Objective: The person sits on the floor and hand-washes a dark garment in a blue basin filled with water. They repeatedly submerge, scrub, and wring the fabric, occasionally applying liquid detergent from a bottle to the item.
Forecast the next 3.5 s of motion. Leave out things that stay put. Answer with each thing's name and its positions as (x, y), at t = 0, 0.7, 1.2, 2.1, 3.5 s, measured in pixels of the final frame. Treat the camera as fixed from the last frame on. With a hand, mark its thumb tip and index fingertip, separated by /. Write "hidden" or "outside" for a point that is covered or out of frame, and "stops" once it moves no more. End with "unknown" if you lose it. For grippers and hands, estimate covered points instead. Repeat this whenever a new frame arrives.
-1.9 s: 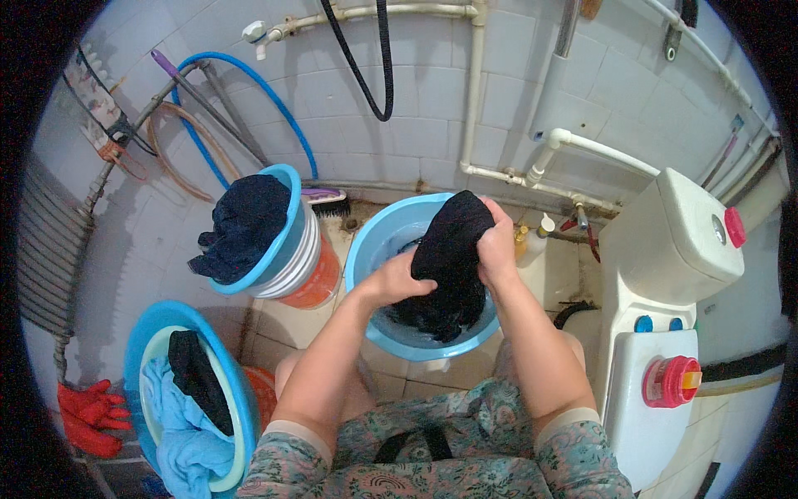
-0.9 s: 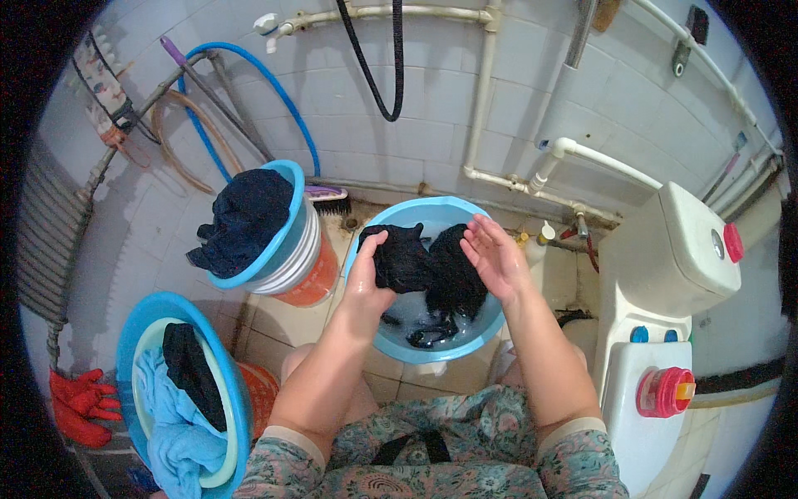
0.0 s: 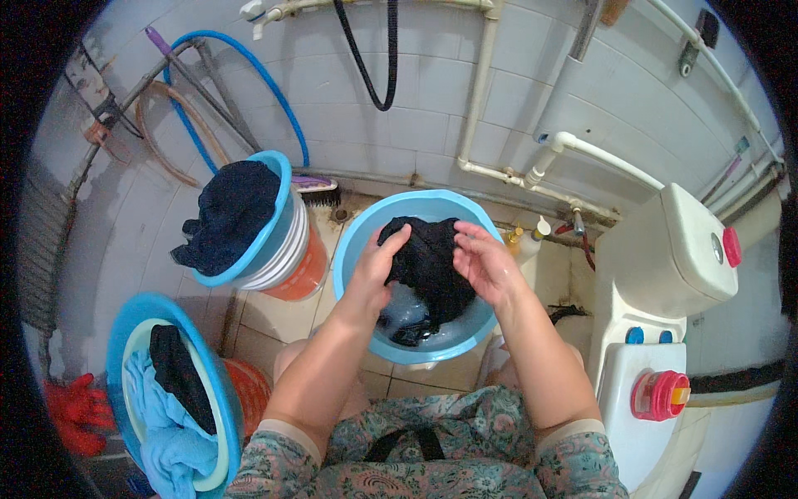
wet black garment: (429, 264) (445, 259) (437, 285) (438, 275) (414, 278)
yellow soap bar: (680, 395) (680, 395) (680, 395) (676, 394) (446, 259)
left hand: (407, 227)/(412, 223) (415, 245)/(420, 238) (416, 235)/(458, 239) (400, 240)/(427, 236) (390, 229)/(417, 217)
right hand: (462, 235)/(455, 226) (468, 212)/(443, 218) (429, 247)/(452, 239) (673, 400)/(674, 377) (455, 255)/(473, 237)

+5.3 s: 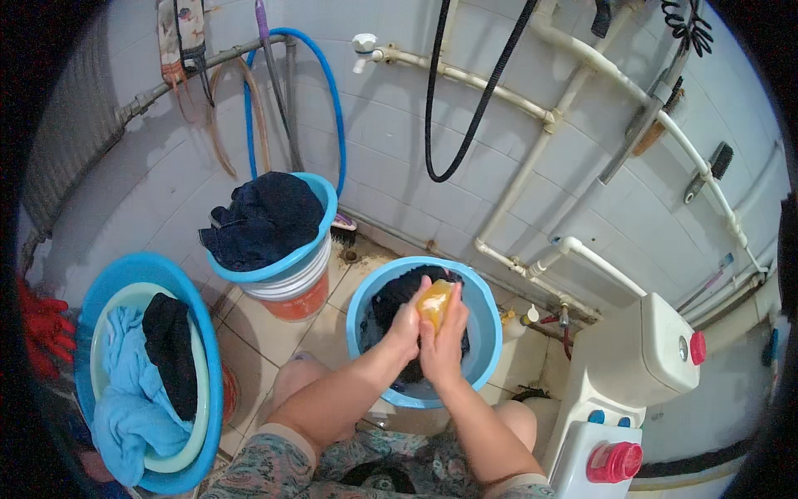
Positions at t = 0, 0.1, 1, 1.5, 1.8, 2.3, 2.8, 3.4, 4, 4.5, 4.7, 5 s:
wet black garment: (399, 306) (397, 308) (445, 335) (441, 336) (446, 335) (444, 336) (458, 350) (434, 310) (458, 314) (432, 320) (461, 330) (450, 315)
yellow soap bar: (435, 303) (440, 302) (530, 321) (650, 429) (634, 456) (629, 450) (634, 459) stops
left hand: (421, 277)/(445, 285) (427, 285)/(452, 291) (437, 289)/(466, 299) (428, 296)/(453, 304) (422, 293)/(447, 300) (422, 293)/(448, 302) (453, 327)/(470, 319) (419, 272)/(436, 278) (452, 321)/(455, 343) (440, 307)/(457, 297) (424, 295)/(444, 291) (438, 289)/(452, 278)
right hand: (421, 320)/(457, 286) (433, 312)/(469, 284) (558, 307)/(534, 300) (644, 452)/(651, 420) (639, 465)/(642, 447) (633, 456)/(640, 441) (482, 345)/(507, 305) (431, 315)/(435, 295) (497, 292)/(498, 286) (451, 309)/(454, 291) (412, 330)/(411, 314) (480, 298)/(467, 288)

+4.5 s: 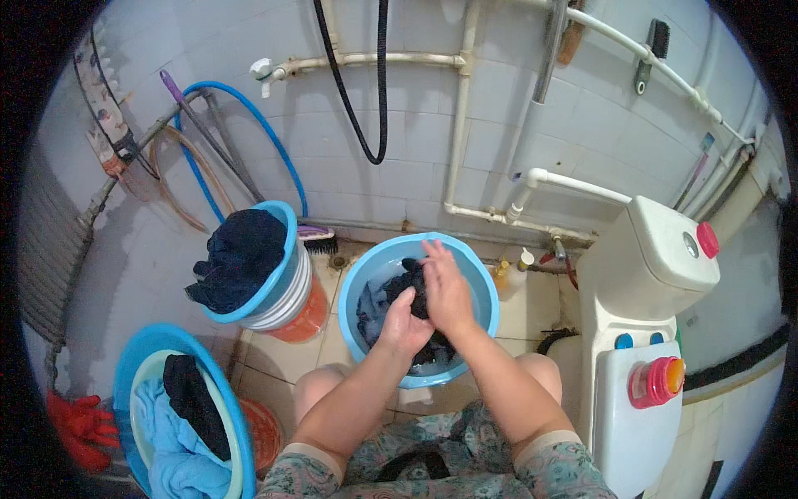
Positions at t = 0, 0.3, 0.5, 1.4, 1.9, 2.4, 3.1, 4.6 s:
wet black garment: (411, 297) (442, 297) (425, 286) (424, 295) (435, 297) (417, 286) (417, 311) (407, 290)
left hand: (415, 281)/(431, 267) (397, 276)/(416, 264) (400, 265)/(412, 250) (391, 271)/(426, 275) (393, 282)/(411, 269) (405, 273)/(402, 259) (417, 295)/(425, 283) (377, 276)/(406, 270)
right hand: (423, 280)/(421, 262) (392, 312)/(385, 298) (451, 260)/(436, 254) (385, 337)/(374, 314) (412, 288)/(409, 264) (459, 259)/(425, 257) (430, 284)/(429, 263) (392, 350)/(382, 324)

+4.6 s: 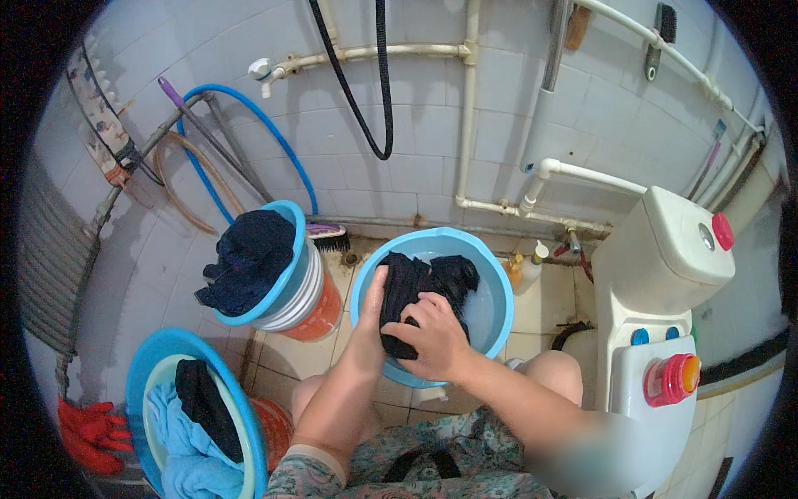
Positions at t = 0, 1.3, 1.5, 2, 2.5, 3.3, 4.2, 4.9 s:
wet black garment: (418, 289) (421, 300) (433, 285) (428, 316) (436, 285) (428, 311) (432, 281) (420, 297)
left hand: (386, 276)/(416, 268) (395, 260)/(399, 261) (407, 262)/(411, 265) (401, 270)/(410, 272) (378, 252)/(418, 253) (393, 266)/(401, 282) (402, 271)/(428, 267) (362, 248)/(369, 235)
right hand: (404, 351)/(392, 326) (415, 301)/(427, 275) (394, 323)/(412, 321) (432, 272)/(436, 282) (442, 272)/(448, 263) (423, 281)/(437, 281) (404, 315)/(410, 306) (433, 297)/(432, 276)

